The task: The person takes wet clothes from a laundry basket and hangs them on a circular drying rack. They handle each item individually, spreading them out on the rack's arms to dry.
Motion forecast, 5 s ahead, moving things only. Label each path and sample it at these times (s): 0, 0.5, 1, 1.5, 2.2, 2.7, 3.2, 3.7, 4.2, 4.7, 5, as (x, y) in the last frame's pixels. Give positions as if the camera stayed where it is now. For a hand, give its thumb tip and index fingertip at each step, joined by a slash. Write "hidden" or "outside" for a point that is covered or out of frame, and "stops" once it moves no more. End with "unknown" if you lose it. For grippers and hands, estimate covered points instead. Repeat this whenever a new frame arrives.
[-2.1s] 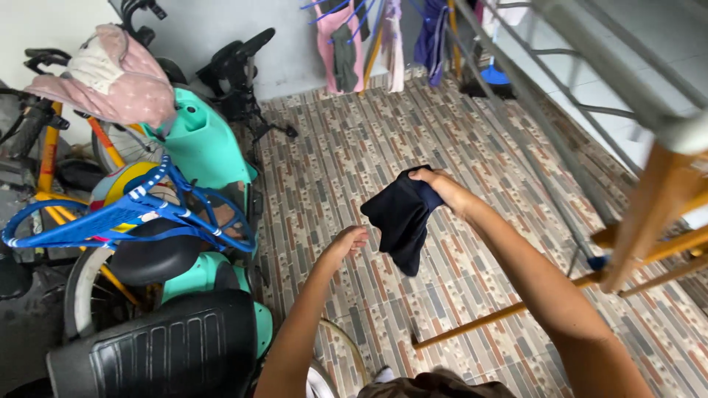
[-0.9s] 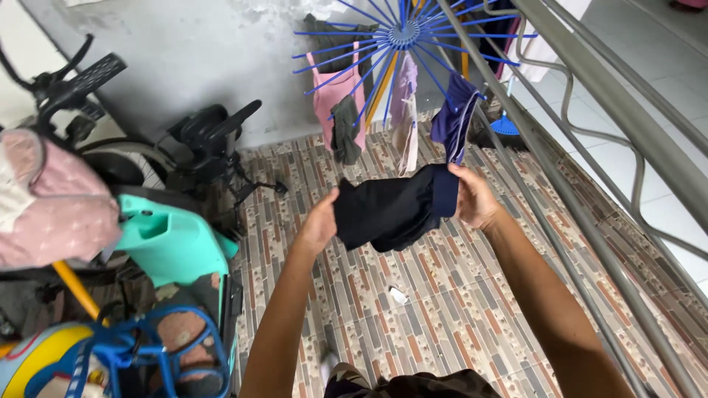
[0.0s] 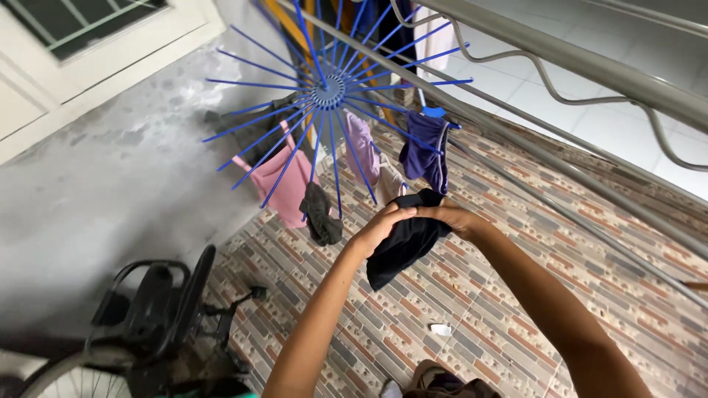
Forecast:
dark navy underwear: (407, 235) (442, 183) (474, 159) (464, 169) (449, 158) (432, 146) (421, 126) (411, 138) (404, 118) (370, 105) (369, 116)
blue circular spoke hanger: (326, 91) (326, 91) (326, 91) (322, 86) (308, 83) (304, 78) (297, 72) (298, 63) (304, 54) stops
left hand: (414, 213)/(416, 206) (396, 153)/(398, 145) (393, 101)/(390, 82) (378, 97)/(374, 81) (352, 120)/(354, 107) (346, 121)/(349, 106) (339, 118)/(344, 102) (370, 98)/(371, 101) (376, 78)/(378, 85) (345, 77)/(346, 85) (339, 78)/(341, 88)
right hand: (411, 213)/(411, 207) (438, 146)/(438, 150) (483, 132)/(484, 136) (489, 132)/(496, 145) (464, 120)/(467, 134) (449, 98)/(453, 110) (444, 95)/(437, 98) (406, 103)/(414, 114) (418, 97)/(427, 108) (409, 108)/(412, 106) (398, 104)/(403, 104)

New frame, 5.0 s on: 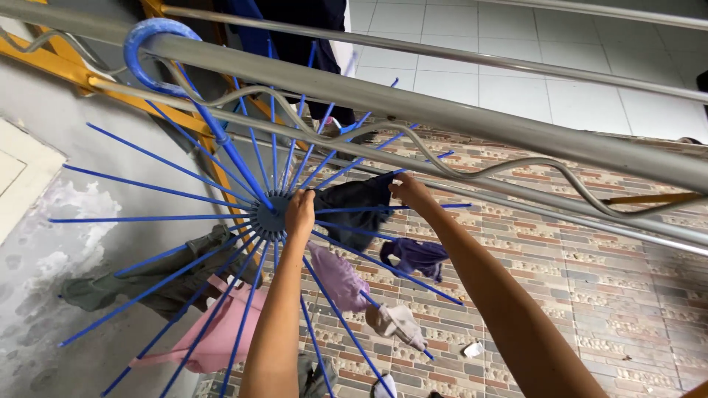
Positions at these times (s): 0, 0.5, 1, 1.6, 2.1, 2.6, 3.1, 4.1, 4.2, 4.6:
dark navy underwear: (354, 210) (366, 214) (405, 205) (416, 199) (416, 199) (416, 199) hidden hidden hidden hidden
blue circular spoke hanger: (274, 216) (268, 215) (274, 211) (288, 214) (327, 221) (327, 221) hidden hidden hidden hidden
left hand: (310, 192)/(314, 199) (316, 198)/(314, 202) (333, 202)/(325, 203) (342, 206)/(335, 205) (518, 246)/(509, 238) outside outside outside outside outside
right hand: (389, 186)/(390, 181) (426, 172)/(428, 174) (453, 176)/(461, 175) (486, 201)/(487, 199) (666, 291)/(658, 285) outside outside outside outside outside

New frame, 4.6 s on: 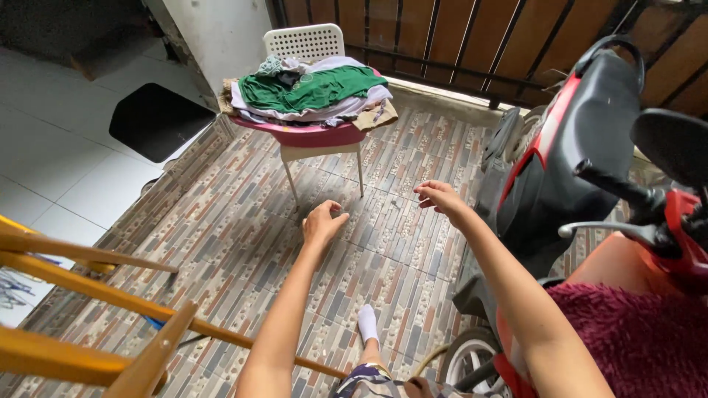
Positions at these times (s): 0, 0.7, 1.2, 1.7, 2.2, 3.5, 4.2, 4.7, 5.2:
sage green underwear: (271, 67) (271, 67) (271, 67) (271, 67) (271, 67) (293, 34) (311, 78) (267, 95) outside
left hand: (346, 215)/(339, 209) (314, 118)/(308, 118) (310, 72)/(304, 73) (289, 56)/(284, 60) (276, 50)/(271, 52) outside outside (235, 43)/(236, 47) outside
right hand: (418, 190)/(416, 189) (363, 98)/(362, 101) (350, 55)/(349, 59) (322, 35)/(322, 39) (295, 32)/(296, 37) outside (302, 29)/(298, 35) (284, 32)/(287, 40) outside

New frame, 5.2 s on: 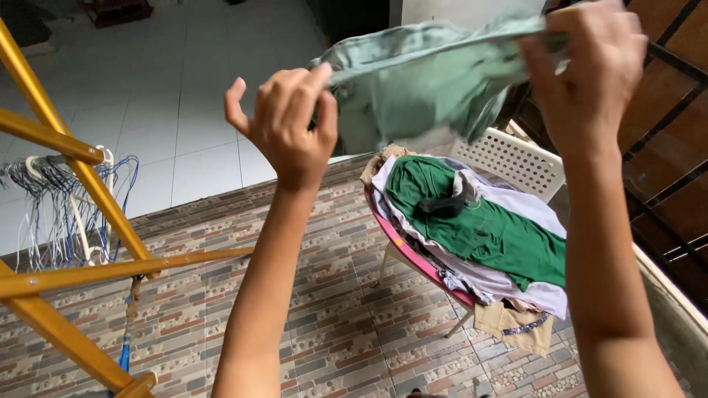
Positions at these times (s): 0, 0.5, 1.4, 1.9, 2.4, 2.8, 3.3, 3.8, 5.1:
sage green underwear: (426, 83) (381, 285) (301, 309) (265, 341) outside outside outside outside outside
left hand: (332, 93)/(341, 90) (337, 235)/(334, 236) (272, 261)/(281, 263) (224, 342)/(232, 343) outside outside outside unknown
right hand: (510, 66)/(543, 61) (425, 237)/(425, 237) (279, 240)/(294, 252) (234, 329)/(250, 327) outside outside outside unknown

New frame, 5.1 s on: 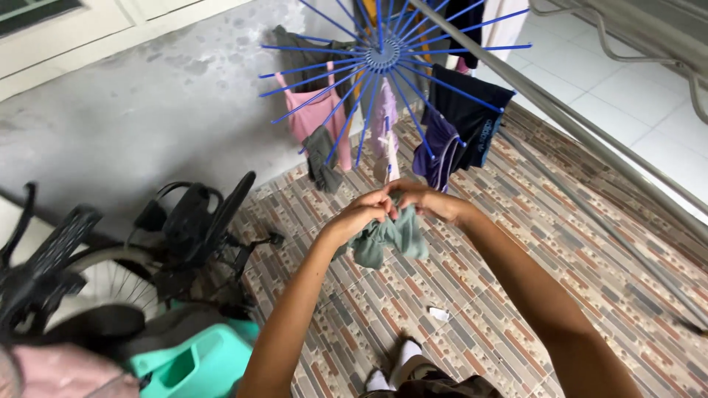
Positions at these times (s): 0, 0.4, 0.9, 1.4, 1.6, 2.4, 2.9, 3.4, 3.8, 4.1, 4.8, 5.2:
sage green underwear: (385, 232) (431, 185) (473, 135) (508, 122) (506, 129) (496, 130) (495, 144) (473, 146) (467, 153) (459, 147) (451, 139) (446, 131)
blue circular spoke hanger: (382, 51) (382, 51) (382, 51) (382, 51) (382, 49) (350, 73) (358, 63) (373, 48) (375, 40) (371, 38) (361, 27) outside
left hand: (384, 218)/(389, 211) (417, 162)/(426, 150) (480, 100)/(484, 100) (445, 52)/(437, 37) (442, 36)/(433, 21) (398, 93)/(398, 74) (388, 104)/(396, 84) (376, 106)/(390, 85) (374, 101)/(391, 83) (377, 104)/(393, 83) (380, 95)/(392, 91) (444, 90)/(448, 97)
right hand: (401, 209)/(388, 198) (440, 154)/(434, 150) (482, 107)/(476, 123) (524, 100)/(527, 111) (535, 106)/(544, 117) (518, 104)/(515, 121) (512, 117)/(510, 133) (496, 124)/(499, 137) (483, 148)/(486, 139) (478, 126)/(481, 135) (454, 111)/(467, 129) (464, 107)/(471, 125)

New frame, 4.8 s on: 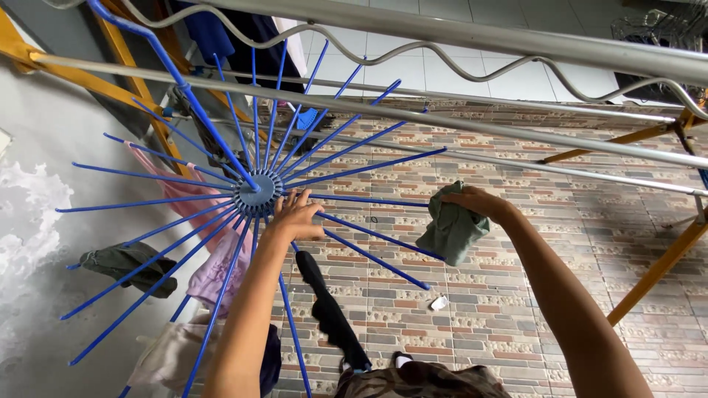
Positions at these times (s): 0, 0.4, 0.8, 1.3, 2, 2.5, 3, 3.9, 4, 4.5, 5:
sage green underwear: (451, 224) (446, 223) (477, 205) (475, 203) (440, 203) (420, 195) (422, 188) (398, 197) (401, 198) (407, 188) (403, 189)
blue circular spoke hanger: (258, 192) (300, 166) stops
left hand: (326, 234)/(322, 213) (424, 193)/(421, 191) (463, 170)/(461, 185) (460, 164)/(454, 165) (386, 182)/(376, 180) (346, 167)/(338, 164) (334, 170)/(327, 168) (405, 168)/(401, 172) (409, 167)/(407, 170) (400, 178)/(395, 177) (393, 172)/(393, 162)
right hand: (437, 200)/(446, 200) (454, 194)/(455, 197) (482, 182)/(475, 184) (482, 179)/(483, 187) (459, 177)/(459, 174) (498, 156)/(498, 153) (481, 142)/(485, 129) (445, 177)/(441, 162) (448, 179)/(448, 163) (462, 168)/(471, 160) (442, 191)/(447, 176)

